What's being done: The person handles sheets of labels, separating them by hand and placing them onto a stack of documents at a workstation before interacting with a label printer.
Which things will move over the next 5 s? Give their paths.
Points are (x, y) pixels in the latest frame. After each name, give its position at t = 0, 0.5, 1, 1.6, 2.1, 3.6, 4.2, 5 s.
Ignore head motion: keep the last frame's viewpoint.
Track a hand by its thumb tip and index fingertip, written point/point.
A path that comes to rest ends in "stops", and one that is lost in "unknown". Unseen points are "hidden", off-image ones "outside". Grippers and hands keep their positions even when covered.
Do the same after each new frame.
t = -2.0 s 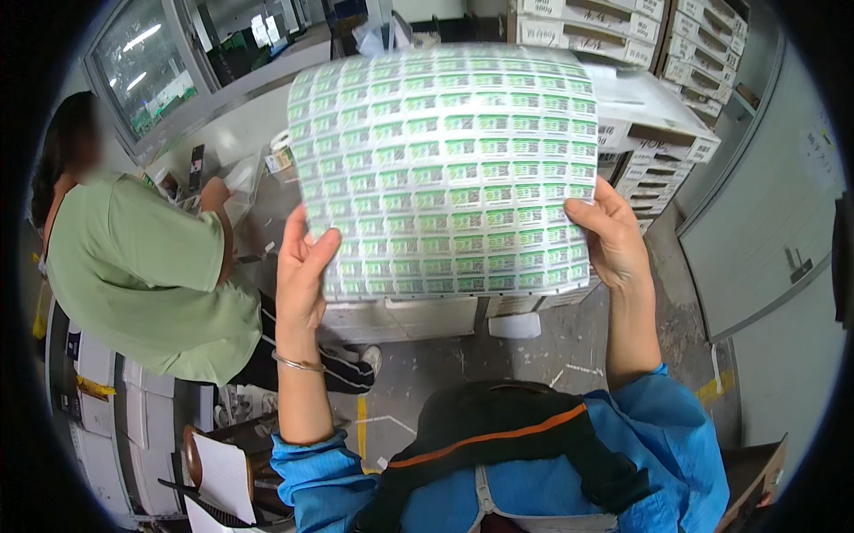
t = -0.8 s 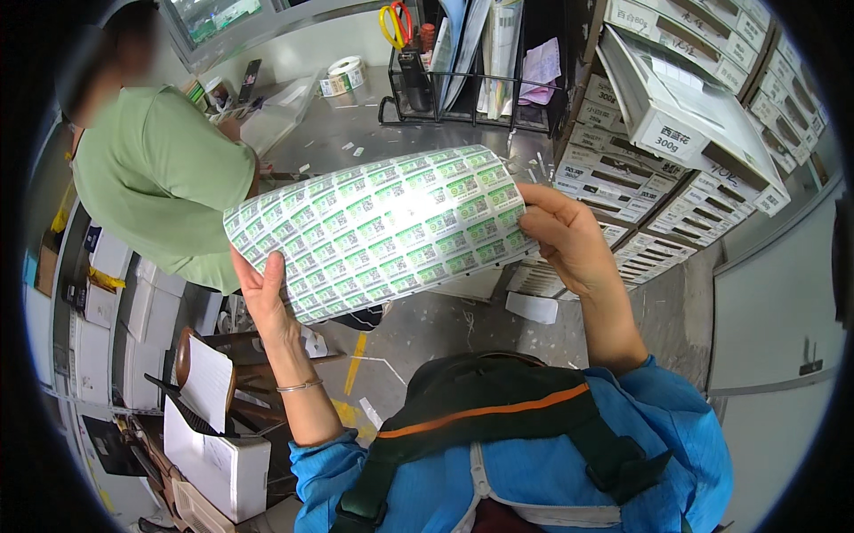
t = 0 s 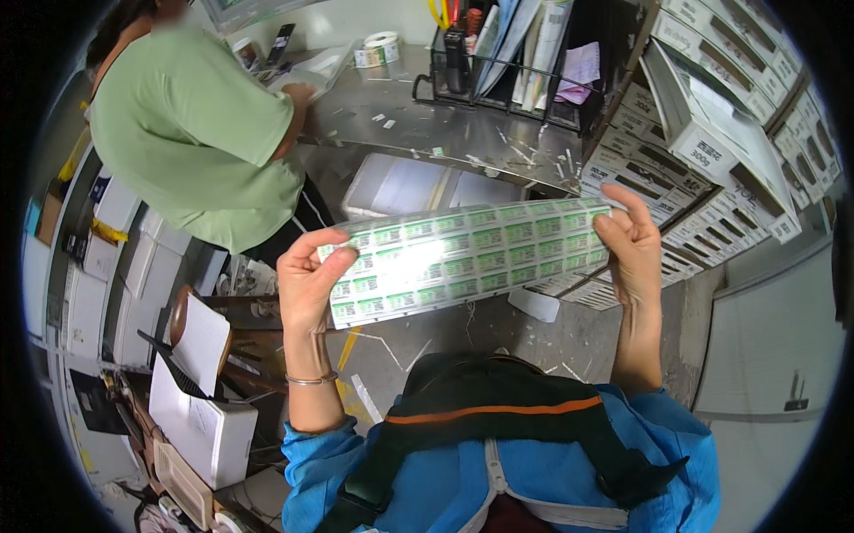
large green label sheet: (467, 259) (470, 267) (498, 289) (487, 311) (466, 319) (417, 357) (406, 352) (378, 360)
left hand: (347, 259)/(342, 233) (352, 286)/(343, 253) (448, 308)/(448, 229) (481, 283)/(484, 264) (467, 290)/(460, 282) (390, 354)/(379, 351) (355, 388)/(353, 383) (336, 367)/(332, 359)
right hand: (598, 221)/(598, 192) (614, 237)/(616, 214) (576, 274)/(580, 258) (545, 264)/(533, 248) (495, 268)/(490, 256) (439, 299)/(430, 297) (489, 237)/(478, 235) (374, 330)/(371, 325)

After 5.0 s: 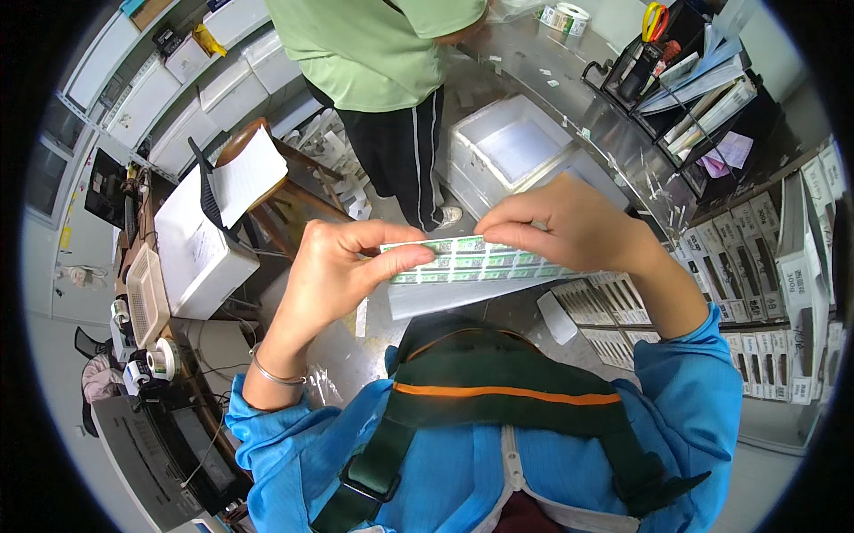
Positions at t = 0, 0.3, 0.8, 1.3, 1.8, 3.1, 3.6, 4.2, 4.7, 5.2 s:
large green label sheet: (470, 272) (458, 287) (464, 260) (399, 206) (429, 171) (570, 231) (564, 234) (551, 214) (557, 199) (594, 209)
left hand: (420, 255)/(416, 246) (429, 266)/(423, 254) (322, 253)/(327, 236) (272, 216)/(285, 205) (333, 245)/(298, 168) (568, 160)/(555, 142) (566, 167)/(551, 150) (540, 172)/(535, 128) (377, 131)/(377, 121) (359, 179)/(356, 168)
right hand: (493, 241)/(484, 235) (484, 263)/(467, 247) (603, 219)/(587, 206) (503, 180)/(479, 177) (440, 170)/(427, 135) (593, 149)/(587, 145) (587, 152)/(581, 148) (603, 158)/(599, 129) (682, 129)/(673, 126) (697, 127)/(684, 119)

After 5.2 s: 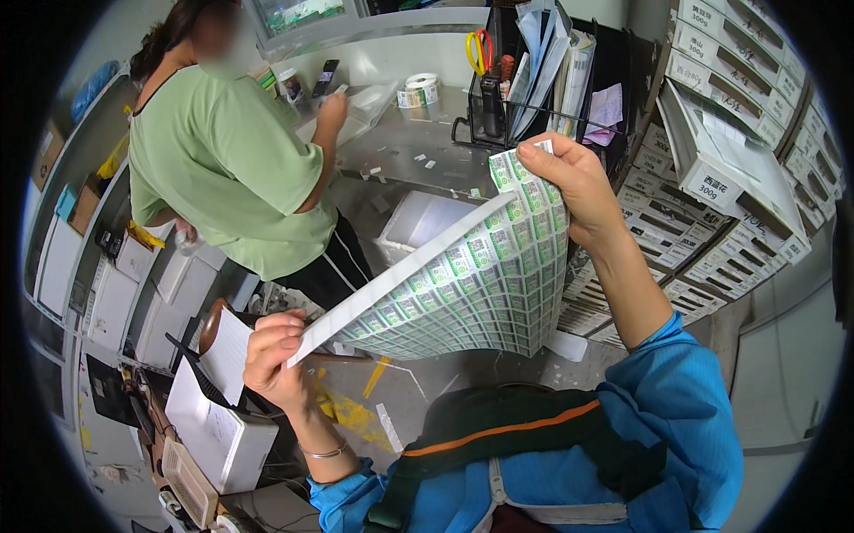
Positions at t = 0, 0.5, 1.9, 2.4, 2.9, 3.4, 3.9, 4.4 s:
large green label sheet: (467, 286) (435, 269) (457, 335) (463, 312) (483, 307) (471, 318) (495, 306) (477, 289)
left hand: (301, 350)/(296, 342) (305, 284)/(300, 272) (456, 303)/(447, 295) (431, 293)/(425, 288) (402, 301)/(400, 293) (461, 289)/(448, 278) (423, 302)/(415, 271) (432, 295)/(406, 228)
right hand: (525, 150)/(515, 149) (546, 251)/(510, 220) (532, 247)/(523, 250) (504, 264)/(502, 264) (559, 233)/(546, 230) (512, 254)/(506, 252) (513, 254)/(506, 249) (506, 238)/(499, 226)

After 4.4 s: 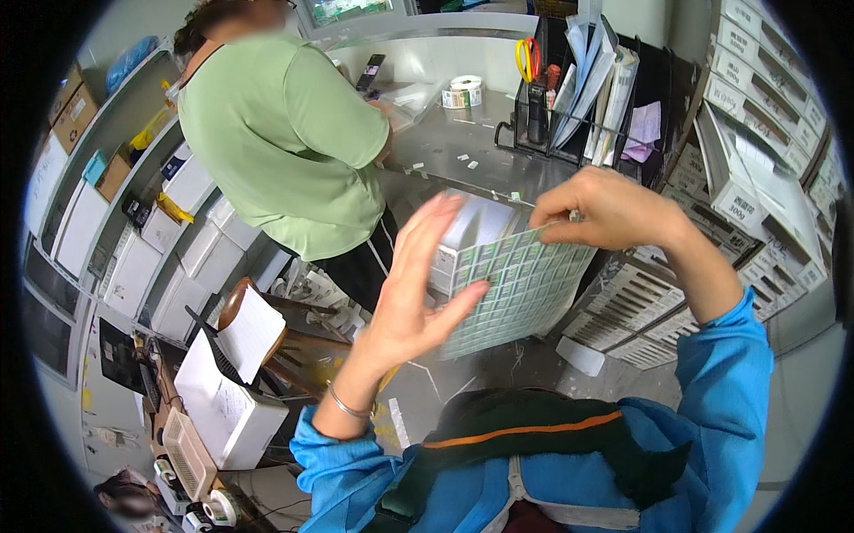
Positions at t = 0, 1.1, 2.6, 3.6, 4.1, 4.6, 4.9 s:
large green label sheet: (518, 286) (517, 306) (544, 266) (544, 273) (546, 271) (579, 286) (571, 284)
narrow green label strip: hidden hidden (433, 289) (433, 282) (434, 241) (490, 256) (479, 236)
left hand: (475, 288)/(459, 218) (496, 244)/(487, 229) (409, 270)/(399, 258) (423, 251)/(402, 222) (423, 266)/(425, 198) (470, 250)/(498, 231) (465, 250)/(480, 231)
right hand: (550, 239)/(544, 227) (517, 239)/(512, 241) (639, 178)/(629, 175) (619, 169)/(597, 165) (625, 166)/(593, 157) (627, 182)/(598, 173) (622, 176)/(593, 170)

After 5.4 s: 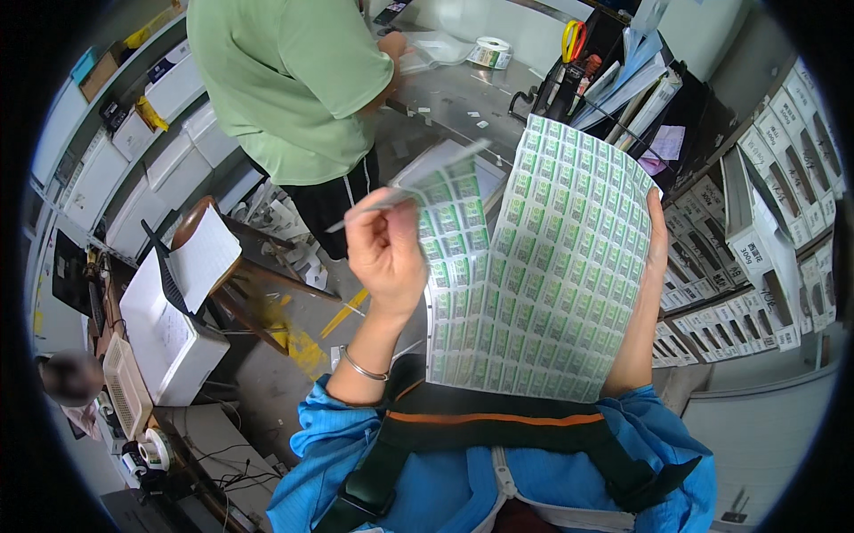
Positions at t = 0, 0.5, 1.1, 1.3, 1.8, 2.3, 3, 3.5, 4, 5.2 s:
large green label sheet: (563, 266) (547, 249) (547, 222) (552, 237) (571, 230) (562, 305) (590, 308) (579, 311) (581, 309) (197, 275)
narrow green label strip: (451, 247) (434, 180) (421, 161) (417, 170) (316, 156) (704, 163) (776, 241) (760, 257) (768, 229) (768, 229)
left hand: (405, 206)/(390, 192) (420, 220)/(425, 211) (406, 222)/(404, 213) (405, 229)/(403, 219) (331, 197)/(336, 188) (714, 107)/(702, 69) (785, 227)/(772, 208) (772, 236)/(757, 225) (765, 183)/(763, 160) (208, 304)/(211, 302)
right hand: (648, 191)/(623, 182) (639, 191)/(603, 182) (628, 217)/(617, 221) (636, 221)/(624, 222) (640, 244)/(628, 245) (586, 306)/(591, 297) (613, 313)/(611, 311) (614, 316)/(611, 313) (610, 306)/(606, 308) (410, 354)/(410, 346)

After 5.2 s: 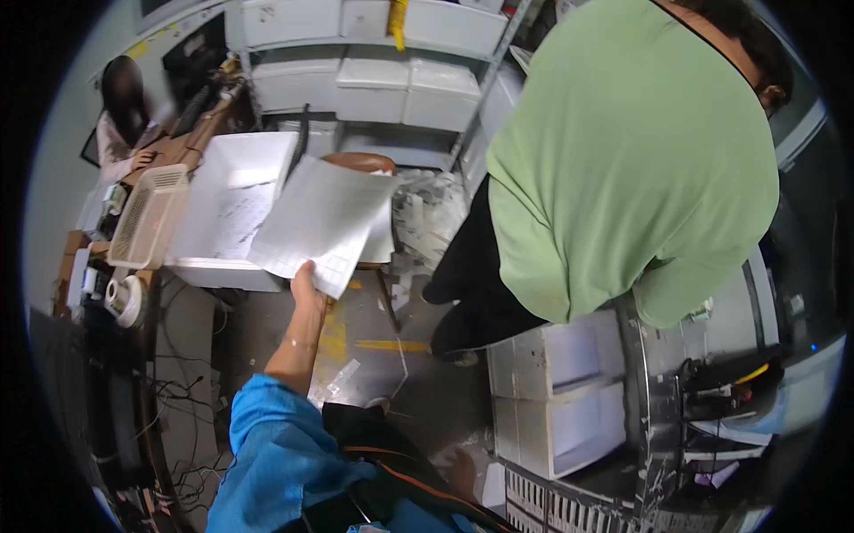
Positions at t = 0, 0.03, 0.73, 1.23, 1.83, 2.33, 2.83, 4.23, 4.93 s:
left hand: (309, 261)/(311, 259) (313, 260)/(314, 257) (485, 333)/(486, 323) (697, 525)/(704, 521) outside unknown
right hand: (441, 464)/(444, 456) (444, 471)/(447, 465) (415, 526)/(414, 529) unknown

